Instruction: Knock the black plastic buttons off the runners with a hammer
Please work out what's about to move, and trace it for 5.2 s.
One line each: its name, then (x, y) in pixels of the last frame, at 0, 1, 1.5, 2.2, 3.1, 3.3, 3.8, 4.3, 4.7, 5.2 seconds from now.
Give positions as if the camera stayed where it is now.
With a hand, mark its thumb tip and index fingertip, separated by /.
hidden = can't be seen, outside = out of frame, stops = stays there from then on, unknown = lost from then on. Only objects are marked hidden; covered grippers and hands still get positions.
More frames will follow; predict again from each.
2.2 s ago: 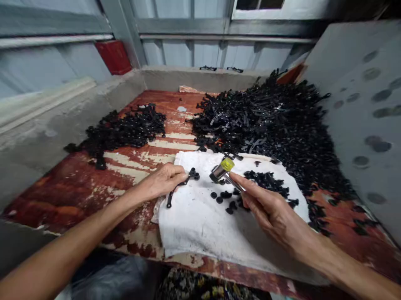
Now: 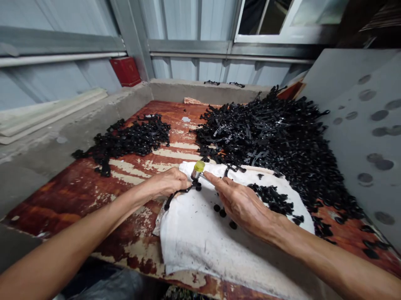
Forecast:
hammer with yellow-tipped head and black handle: hidden (213, 164) (210, 170) (247, 203) (274, 231) (272, 230) (271, 228) (269, 228) (253, 209) (234, 206)
black plastic cross-shaped runner: (179, 192) (180, 193) (180, 195) (207, 200) (214, 231) (214, 231) (214, 231) (210, 228) (209, 227) (207, 227)
left hand: (196, 187)/(179, 190) (194, 188)/(180, 192) (194, 187)/(179, 193) (202, 195)/(194, 201) (222, 218)/(208, 227) (223, 217)/(208, 229) (222, 218)/(207, 228) (219, 215)/(205, 225) (216, 214)/(203, 225) (214, 214)/(201, 226)

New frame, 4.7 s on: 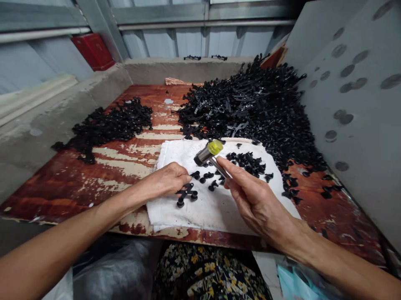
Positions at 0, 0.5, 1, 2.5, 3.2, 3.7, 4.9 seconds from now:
hammer with yellow-tipped head and black handle: (221, 168) (206, 169) (203, 171) (239, 182) (239, 183) (239, 182) (229, 180)
black plastic cross-shaped runner: (187, 191) (185, 191) (184, 192) (197, 199) (198, 195) stops
left hand: (194, 180)/(181, 189) (192, 180)/(179, 191) (192, 181)/(179, 192) (200, 194)/(191, 204) (199, 187)/(191, 200) (202, 185)/(189, 196) (200, 185)/(188, 194)
right hand: (233, 185)/(214, 160) (232, 191)/(206, 165) (225, 186)/(204, 168) (232, 188)/(238, 201) (232, 188)/(237, 201) (233, 188)/(238, 199) (232, 189)/(222, 185)

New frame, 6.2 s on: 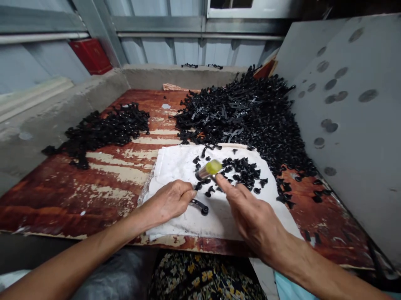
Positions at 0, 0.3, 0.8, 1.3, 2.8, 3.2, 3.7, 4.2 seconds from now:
hammer with yellow-tipped head and black handle: (216, 178) (244, 170) (251, 179) (255, 178) (231, 192) (226, 195) (224, 194) (224, 187)
black plastic cross-shaped runner: (195, 201) (162, 135) hidden hidden hidden hidden hidden hidden
black plastic cross-shaped runner: (207, 148) (207, 148) (211, 144) (196, 132) (205, 213) (187, 197) (179, 201) (173, 206)
left hand: (196, 192)/(184, 203) (160, 139)/(153, 148) (203, 147)/(205, 148) (201, 128)/(200, 124) (220, 206)/(207, 201) (197, 196)/(181, 190) (187, 200)/(174, 193) (184, 204)/(171, 198)
right hand: (238, 205)/(212, 178) (247, 181)/(236, 165) (254, 181)/(245, 174) (255, 183)/(246, 180) (218, 204)/(223, 208) (233, 207)/(221, 195) (242, 215)/(224, 193) (243, 208)/(224, 186)

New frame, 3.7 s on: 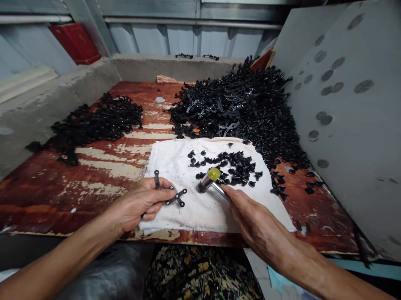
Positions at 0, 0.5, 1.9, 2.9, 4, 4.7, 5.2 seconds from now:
hammer with yellow-tipped head and black handle: (219, 188) (219, 182) (236, 181) (226, 173) (216, 160) (225, 170) (224, 171)
black plastic cross-shaped runner: (172, 197) (166, 202) (185, 173) stops
left hand: (181, 195)/(168, 189) (178, 199)/(165, 193) (191, 173)/(183, 167) (188, 170)/(184, 166) stops
right hand: (236, 209)/(218, 187) (238, 202)/(219, 180) (240, 192)/(231, 179) (236, 188)/(222, 168) (238, 185)/(216, 157) (240, 189)/(226, 166) (239, 190)/(224, 166)

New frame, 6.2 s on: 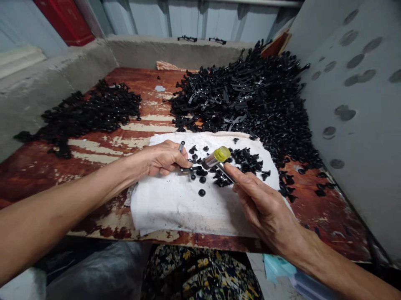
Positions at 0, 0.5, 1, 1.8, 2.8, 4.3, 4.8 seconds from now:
hammer with yellow-tipped head and black handle: (224, 170) (219, 160) (212, 166) (210, 165) (210, 167) (249, 185) (248, 185)
black plastic cross-shaped runner: (187, 167) (189, 164) (188, 165) (188, 164) (188, 165) (185, 174) (185, 175)
left hand: (191, 167)/(186, 159) (191, 166)/(186, 157) (191, 165)/(188, 158) (190, 165)/(189, 158) (191, 168)/(188, 159) (195, 170)/(187, 170) (194, 171)/(189, 172)
right hand: (243, 190)/(224, 165) (242, 188)/(219, 160) (245, 196)/(216, 165) (245, 191)/(216, 163) (241, 192)/(214, 165) (243, 191)/(241, 191) (242, 192)/(240, 191)

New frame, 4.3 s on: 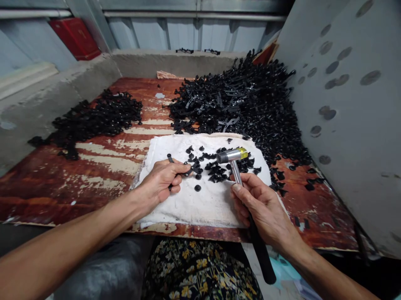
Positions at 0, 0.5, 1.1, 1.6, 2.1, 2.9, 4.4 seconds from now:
hammer with yellow-tipped head and black handle: (238, 178) (237, 177) (219, 171) (223, 166) (226, 164) (240, 180) (235, 182)
black plastic cross-shaped runner: (182, 171) (182, 171) (182, 173) (183, 174) (184, 173) (179, 214) (187, 206)
left hand: (191, 167)/(184, 167) (191, 168)/(185, 169) (191, 167)/(183, 166) (190, 168)/(183, 166) (190, 167)/(181, 166) (194, 198)/(184, 206) (200, 193)/(185, 204)
right hand: (232, 183)/(232, 184) (231, 183)/(231, 184) (232, 188)/(214, 165) (242, 196)/(222, 165) (240, 191)/(218, 164) (247, 192)/(236, 172) (243, 195)/(230, 177)

